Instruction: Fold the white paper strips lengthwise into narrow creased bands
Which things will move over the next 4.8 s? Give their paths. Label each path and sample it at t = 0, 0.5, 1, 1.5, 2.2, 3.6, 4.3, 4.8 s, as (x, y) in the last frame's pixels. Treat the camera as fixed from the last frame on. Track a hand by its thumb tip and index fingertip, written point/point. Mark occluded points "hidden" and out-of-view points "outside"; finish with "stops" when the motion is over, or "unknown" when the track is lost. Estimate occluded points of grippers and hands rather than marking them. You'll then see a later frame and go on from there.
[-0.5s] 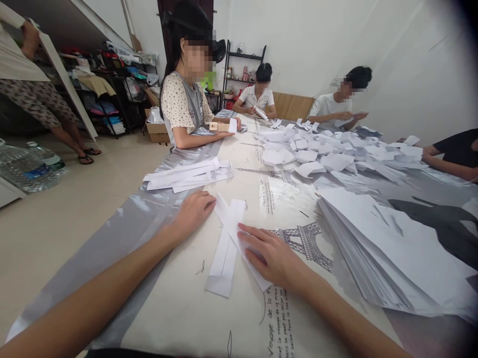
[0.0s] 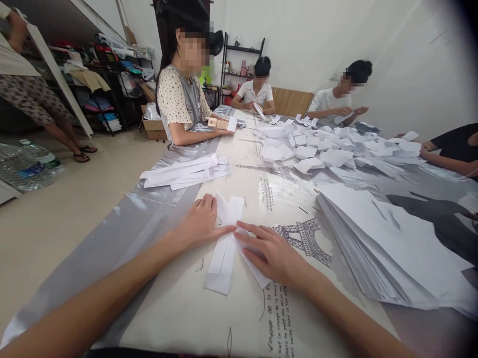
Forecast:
right hand: (250, 249)/(235, 239) (249, 268)/(236, 251) (255, 273)/(235, 258) (255, 272)/(235, 251) (248, 271)/(236, 258) (240, 232)/(227, 215) (241, 233)/(226, 217) (252, 248)/(237, 238)

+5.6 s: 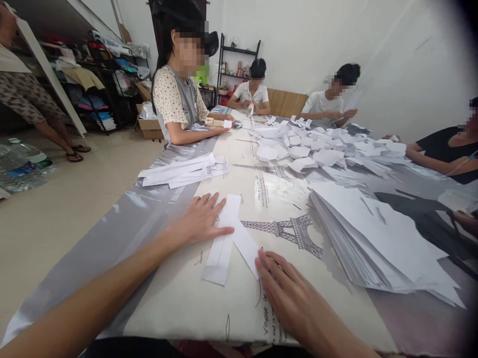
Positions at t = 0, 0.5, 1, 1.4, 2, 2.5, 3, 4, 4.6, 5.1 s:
white paper strip: (238, 232) (238, 231) (237, 232) (238, 232) (238, 232) (237, 235) (236, 232) (236, 231) (239, 228) (243, 241)
white paper strip with center seam: (223, 241) (223, 241) (223, 241) (223, 241) (223, 241) (223, 241) (223, 241) (222, 239) (233, 242) (234, 247)
left hand: (235, 230)/(227, 200) (236, 231)/(230, 202) (235, 230)/(231, 202) (234, 230)/(229, 201) (234, 229)/(229, 201) (234, 229)/(225, 201) (224, 210)/(223, 197) (224, 211)/(224, 197) (226, 215)/(229, 217) (229, 222)/(224, 228)
right hand: (278, 285)/(254, 263) (258, 248)/(257, 257) (244, 224)/(233, 222) (251, 234)/(238, 228) (251, 233)/(248, 237) (239, 216)/(231, 213) (238, 217)/(234, 219) (237, 217)/(228, 215) (247, 228)/(251, 230) (248, 239)/(261, 244)

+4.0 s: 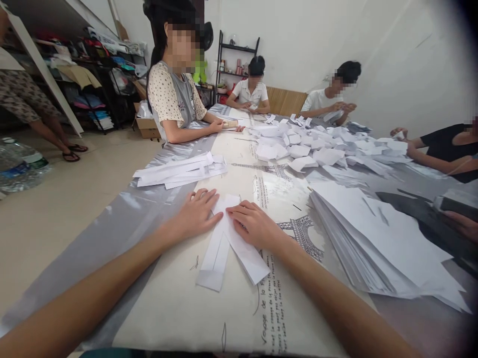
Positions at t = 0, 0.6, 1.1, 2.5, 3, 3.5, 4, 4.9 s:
white paper strip: (234, 234) (237, 231) (240, 245) (258, 222) (266, 225) (250, 242) (247, 249) (247, 234)
white paper strip with center seam: (219, 242) (230, 245) (231, 252) (215, 246) (215, 247) (215, 247) (216, 250) (212, 251)
left hand: (221, 212)/(221, 198) (223, 217)/(227, 219) (225, 225)/(221, 231) (217, 209)/(213, 215) (215, 206)/(219, 202) (222, 214)/(232, 202) (230, 234)/(245, 222) (219, 216)/(216, 222)
right hand: (235, 219)/(225, 217) (245, 231)/(249, 232) (246, 242)/(259, 248) (254, 221)/(256, 206) (256, 211)/(248, 210) (246, 220)/(239, 215) (242, 230)/(237, 212) (259, 230)/(263, 241)

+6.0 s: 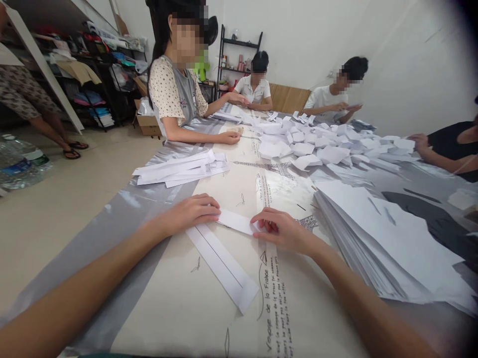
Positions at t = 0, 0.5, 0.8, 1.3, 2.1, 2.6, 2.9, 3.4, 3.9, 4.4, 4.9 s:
white paper strip: (245, 225) (245, 225) (247, 235) (241, 235) stops
left hand: (217, 217)/(220, 218) (218, 209)/(218, 214) (220, 204)/(226, 196) (235, 227)/(237, 204) (235, 216)/(234, 203) (236, 213)/(233, 200) (236, 213)/(231, 197) (237, 212)/(232, 198) (237, 213)/(230, 198) stops
right hand: (255, 233)/(253, 229) (261, 221)/(263, 234) (255, 227)/(252, 233) (249, 229)/(235, 213) (247, 231)/(231, 219) (247, 232)/(232, 221) (248, 230)/(233, 224) (250, 229)/(234, 229) (250, 229)/(233, 223) (250, 228)/(233, 222) (250, 228)/(234, 226)

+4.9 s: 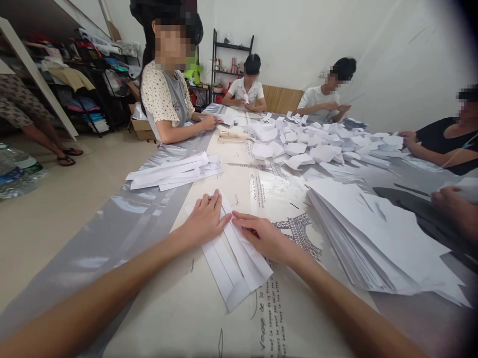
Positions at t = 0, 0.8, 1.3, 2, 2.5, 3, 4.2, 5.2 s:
white paper strip: (237, 236) (237, 236) (237, 236) (227, 229) (225, 231) (226, 231) (226, 228) (224, 225)
white paper strip with center seam: (214, 252) (214, 257) (215, 264) (214, 266) (214, 267) (214, 267) (210, 264) (209, 252)
left hand: (230, 213)/(223, 196) (236, 220)/(231, 209) (242, 226)/(232, 211) (230, 221)/(227, 197) (229, 221)/(227, 197) (230, 221)/(227, 197) (229, 220)/(224, 195) (229, 205)/(223, 188)
right hand: (243, 228)/(227, 227) (246, 229)/(238, 211) (246, 231)/(238, 217) (248, 248)/(232, 255) (244, 275)/(230, 255) (239, 292)/(230, 272) (238, 240)/(227, 235) (233, 245)/(225, 238)

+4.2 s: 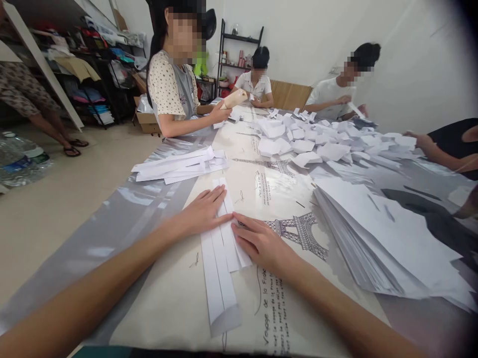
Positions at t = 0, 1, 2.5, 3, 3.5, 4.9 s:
white paper strip: (231, 224) (229, 220) (227, 225) (229, 225) (232, 228) (235, 211)
white paper strip with center seam: (214, 259) (213, 246) (217, 247) (211, 257) (211, 272) (213, 272)
left hand: (234, 215)/(229, 191) (234, 200)/(228, 183) (222, 193)/(222, 192) (225, 200)/(225, 191) (226, 203)/(226, 188) (233, 201)/(238, 205)
right hand: (243, 236)/(231, 230) (237, 241)/(230, 233) (236, 235)/(224, 221) (235, 234)/(224, 221) (241, 227)/(234, 225) (248, 227)/(249, 234)

